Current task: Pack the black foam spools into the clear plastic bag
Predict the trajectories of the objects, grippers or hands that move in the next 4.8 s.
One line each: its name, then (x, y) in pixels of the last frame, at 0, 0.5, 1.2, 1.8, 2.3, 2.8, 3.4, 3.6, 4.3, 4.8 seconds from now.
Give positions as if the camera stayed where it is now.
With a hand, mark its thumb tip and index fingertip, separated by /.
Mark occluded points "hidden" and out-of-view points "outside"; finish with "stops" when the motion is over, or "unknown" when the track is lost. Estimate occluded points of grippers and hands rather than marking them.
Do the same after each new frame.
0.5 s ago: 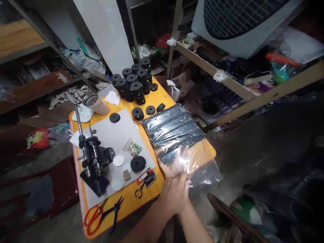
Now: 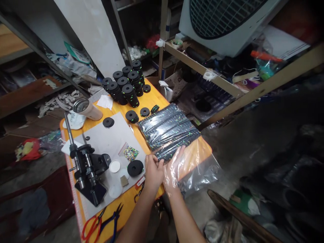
left hand: (159, 161)/(157, 162) (162, 157)/(158, 160) (175, 181)/(181, 189) (180, 196)/(185, 198) (170, 179)/(171, 183) (172, 183)/(178, 186) (160, 170)/(160, 176) (159, 171)/(162, 177) (161, 173)/(165, 175) (154, 170)/(162, 171)

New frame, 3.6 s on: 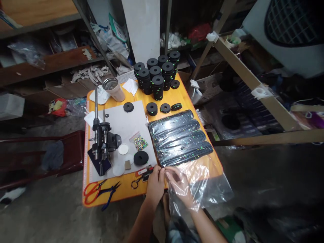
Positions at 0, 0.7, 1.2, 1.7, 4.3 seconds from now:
left hand: (163, 169)/(163, 176) (163, 171)/(166, 174) (158, 167)/(164, 170) (158, 165)/(160, 169) (172, 190)/(174, 196)
right hand: (168, 173)/(165, 168) (167, 178)/(161, 164) (165, 177)/(163, 162) (161, 175)/(161, 160) (189, 165)/(184, 166)

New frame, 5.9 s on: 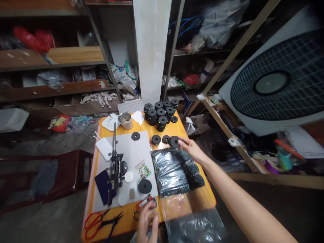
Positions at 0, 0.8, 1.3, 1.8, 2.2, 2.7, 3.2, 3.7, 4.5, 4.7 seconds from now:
small bunch of black foam spools: (175, 142) outside hidden hidden hidden hidden hidden hidden hidden hidden

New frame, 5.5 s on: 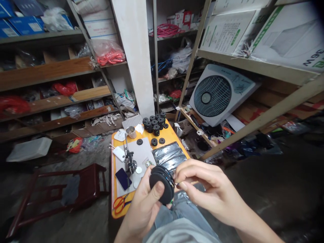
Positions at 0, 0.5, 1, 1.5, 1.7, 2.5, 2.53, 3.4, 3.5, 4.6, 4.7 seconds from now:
small bunch of black foam spools: (162, 185) (164, 182) (162, 177) (163, 174) (163, 173) (158, 170) (158, 170) (162, 175) (167, 177) (156, 141) (155, 141)
left hand: (161, 180)/(163, 172) (164, 176)/(166, 171) (164, 170)/(164, 166) (162, 167)/(164, 165) (164, 166)/(165, 166) (158, 162)/(161, 160) (158, 163)/(160, 159) (157, 172)/(166, 167) (160, 176)/(170, 170) (150, 164)/(151, 166) (150, 159)/(151, 160)
right hand: (183, 186)/(179, 187) (183, 183)/(181, 186) (182, 180)/(177, 180) (180, 179)/(177, 176) (179, 176)/(177, 174) (179, 176)/(170, 165) (179, 177)/(170, 164) (172, 207)/(168, 148) (171, 206)/(160, 157) (155, 145)/(152, 139) (155, 145)/(152, 139)

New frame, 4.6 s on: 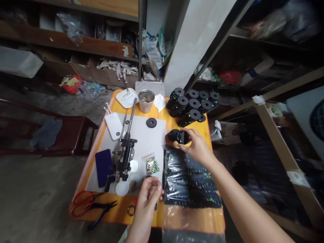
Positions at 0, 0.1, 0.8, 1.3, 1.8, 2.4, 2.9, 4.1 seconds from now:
small bunch of black foam spools: (183, 138) (182, 137) (183, 143) (181, 146) (177, 135) (176, 134) (178, 138) (197, 131)
short stack of black foam spools: (173, 136) (173, 136) (173, 136) (173, 136) (173, 136) (173, 136) (173, 136) (190, 131)
left hand: (159, 184)/(158, 181) (163, 172)/(161, 170) (181, 145)/(181, 139) (178, 144)/(180, 135) (170, 138)/(166, 135) (169, 136)/(167, 133) (165, 132)/(164, 129) (183, 146)/(185, 136)
right hand: (179, 143)/(179, 130) (178, 143)/(179, 130) (191, 147)/(185, 140) (179, 152)/(179, 147) (176, 139)/(177, 136) (172, 137)/(175, 127) (185, 143)/(193, 133) (197, 139)/(202, 126)

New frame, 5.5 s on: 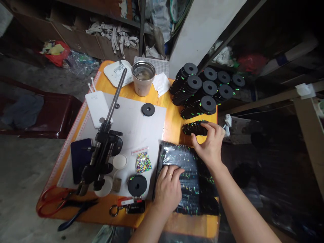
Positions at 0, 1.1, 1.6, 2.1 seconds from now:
right hand: (193, 134)/(201, 124) (190, 133)/(200, 123) (188, 133)/(200, 123) (205, 137)/(220, 124)

